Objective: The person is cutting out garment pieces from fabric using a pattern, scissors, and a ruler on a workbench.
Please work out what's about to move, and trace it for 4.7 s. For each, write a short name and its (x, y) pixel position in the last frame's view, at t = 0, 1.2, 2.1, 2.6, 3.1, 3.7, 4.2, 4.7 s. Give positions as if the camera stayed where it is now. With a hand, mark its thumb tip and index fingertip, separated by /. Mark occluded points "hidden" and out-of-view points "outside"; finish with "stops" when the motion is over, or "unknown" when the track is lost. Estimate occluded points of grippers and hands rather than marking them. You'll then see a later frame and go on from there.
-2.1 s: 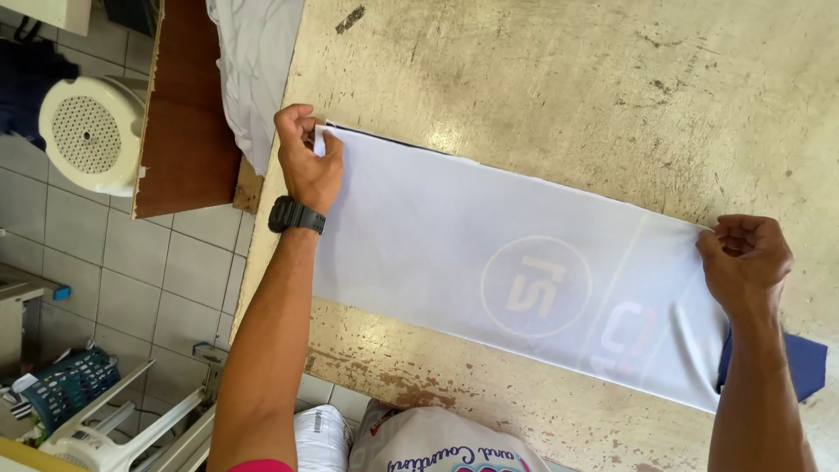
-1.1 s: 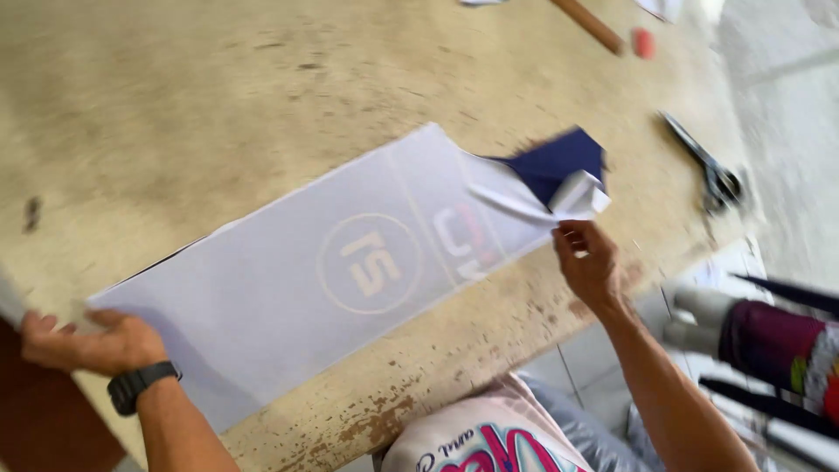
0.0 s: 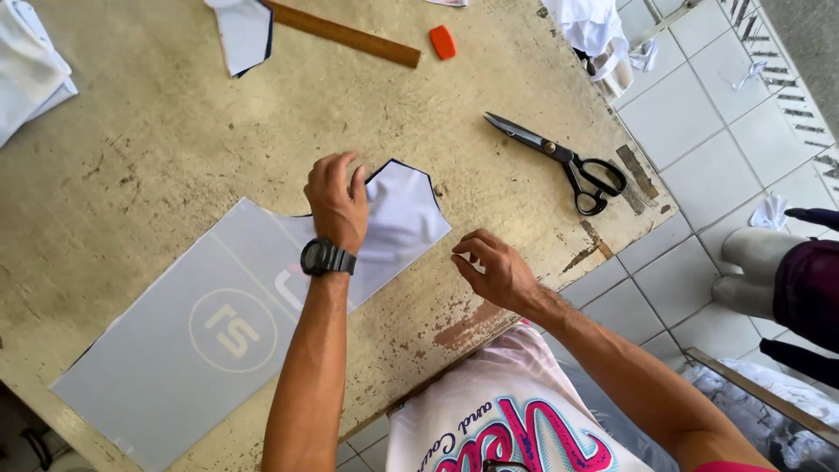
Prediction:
left hand: (360, 167)/(354, 152) (386, 173)/(378, 171) (390, 166)/(383, 170) (234, 274)/(217, 273) (175, 441)/(154, 448) (176, 462)/(142, 468) (393, 318)/(349, 302) (435, 293)/(399, 264)
right hand: (457, 259)/(457, 253) (440, 235)/(454, 237) (439, 239)/(454, 237) (406, 249)/(403, 233) (419, 248)/(416, 205) (407, 270)/(406, 227) (410, 237)/(405, 222) (500, 187)/(485, 164)

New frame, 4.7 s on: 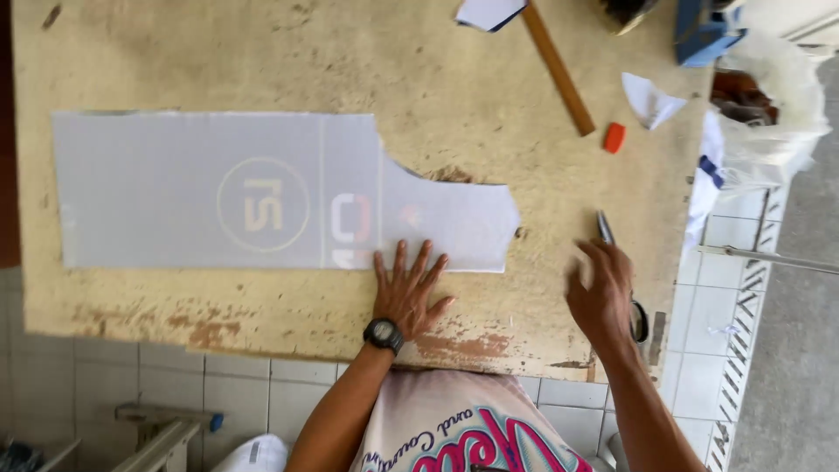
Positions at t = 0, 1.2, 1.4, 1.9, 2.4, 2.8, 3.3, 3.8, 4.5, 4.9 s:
black-handled tailor scissors: (613, 262) (441, 204) (429, 199) (414, 189) (415, 190) (404, 181) (406, 187) (405, 188) (428, 176) (568, 288)
tiny navy fabric trimming: hidden hidden hidden hidden hidden hidden hidden hidden (364, 119) (381, 135)
left hand: (451, 299)/(446, 255) (368, 268)/(344, 229) (369, 266)/(343, 228) (368, 266)/(342, 227) (412, 218)/(393, 175) (483, 176)/(486, 122) (455, 145)/(440, 88) (450, 143)/(437, 84) (349, 47)/(341, 21) (378, 123)/(372, 115)
right hand: (573, 265)/(579, 241) (441, 247)/(470, 228) (431, 243)/(456, 227) (414, 225)/(437, 218) (422, 220)/(430, 224) (418, 234)/(425, 233) (396, 218)/(423, 224) (393, 216)/(419, 218) (414, 212)/(432, 209) (544, 323)/(579, 314)

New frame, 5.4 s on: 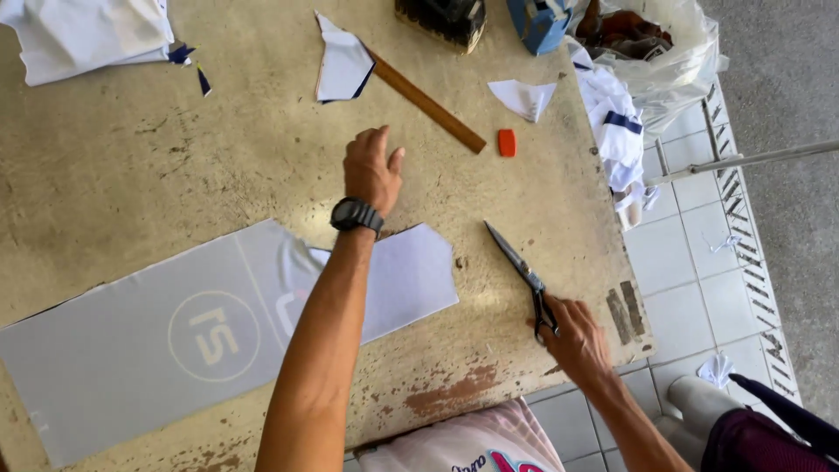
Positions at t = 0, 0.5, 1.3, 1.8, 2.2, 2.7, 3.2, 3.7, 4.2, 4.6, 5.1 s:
white and navy fabric offcut: (342, 64) (341, 61) (638, 163) (638, 163) (638, 163) (638, 163) (638, 163) (627, 158) (646, 156) (623, 160) (708, 215)
white and navy fabric offcut: hidden hidden hidden hidden hidden (611, 171) (611, 171) (582, 173) (587, 171) (613, 194) (668, 238)
left hand: (401, 147)/(386, 127) (392, 107)/(371, 72) (435, 182)/(431, 168) (458, 287)/(455, 270) (670, 378)/(677, 361) (709, 285)/(702, 279) (622, 200)/(609, 195) (590, 190)/(581, 186) (582, 178)/(578, 180) (607, 205)/(603, 209) (660, 251)/(659, 243)
right hand: (530, 321)/(542, 299) (535, 330)/(543, 297) (609, 273)/(628, 270) (615, 422)/(618, 420) (694, 435)/(698, 435) (795, 264)/(794, 262) (664, 194)/(661, 188) (627, 164)/(625, 164) (651, 165)/(649, 160) (628, 167)/(625, 167) (708, 225)/(704, 220)

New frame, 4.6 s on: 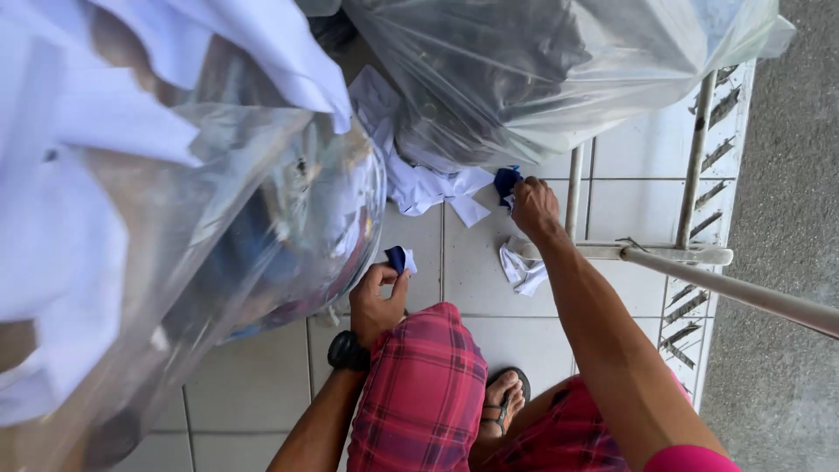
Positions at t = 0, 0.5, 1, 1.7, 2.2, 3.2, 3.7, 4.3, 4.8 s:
white and navy fabric offcut: (509, 186) outside hidden hidden hidden hidden hidden hidden hidden
white and navy fabric offcut: (400, 260) outside hidden hidden hidden hidden hidden hidden hidden
left hand: (409, 273)/(398, 277) outside unknown
right hand: (520, 203)/(518, 201) outside/(504, 467) unknown

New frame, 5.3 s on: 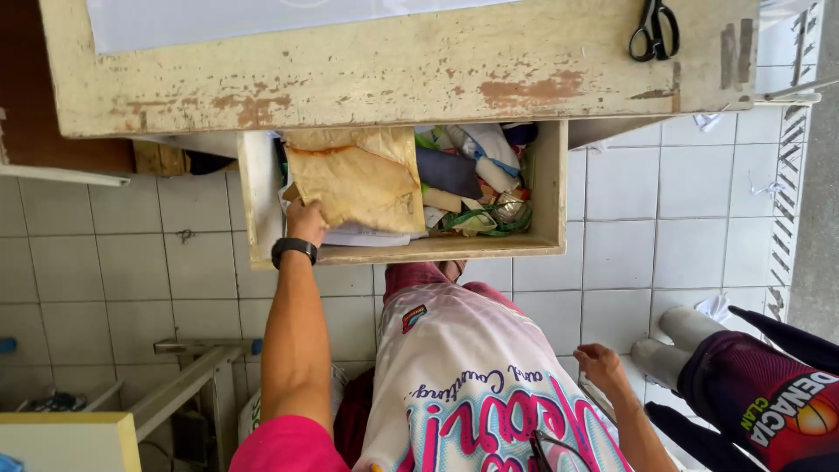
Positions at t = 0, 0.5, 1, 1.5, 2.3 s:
large tan paper pattern: (357, 181) (363, 160) (399, 166) (399, 166) hidden
small brown cardboard template: hidden hidden (316, 192) (342, 145) (549, 10)
left hand: (324, 199)/(319, 194) (313, 205)/(319, 171) (312, 206)/(294, 182) (343, 121)/(297, 93) (507, 44)/outside
right hand: (576, 349)/(579, 347) (569, 320)/(572, 316) (592, 344)/(595, 344) (553, 215)/(559, 224) (567, 25)/(568, 30)

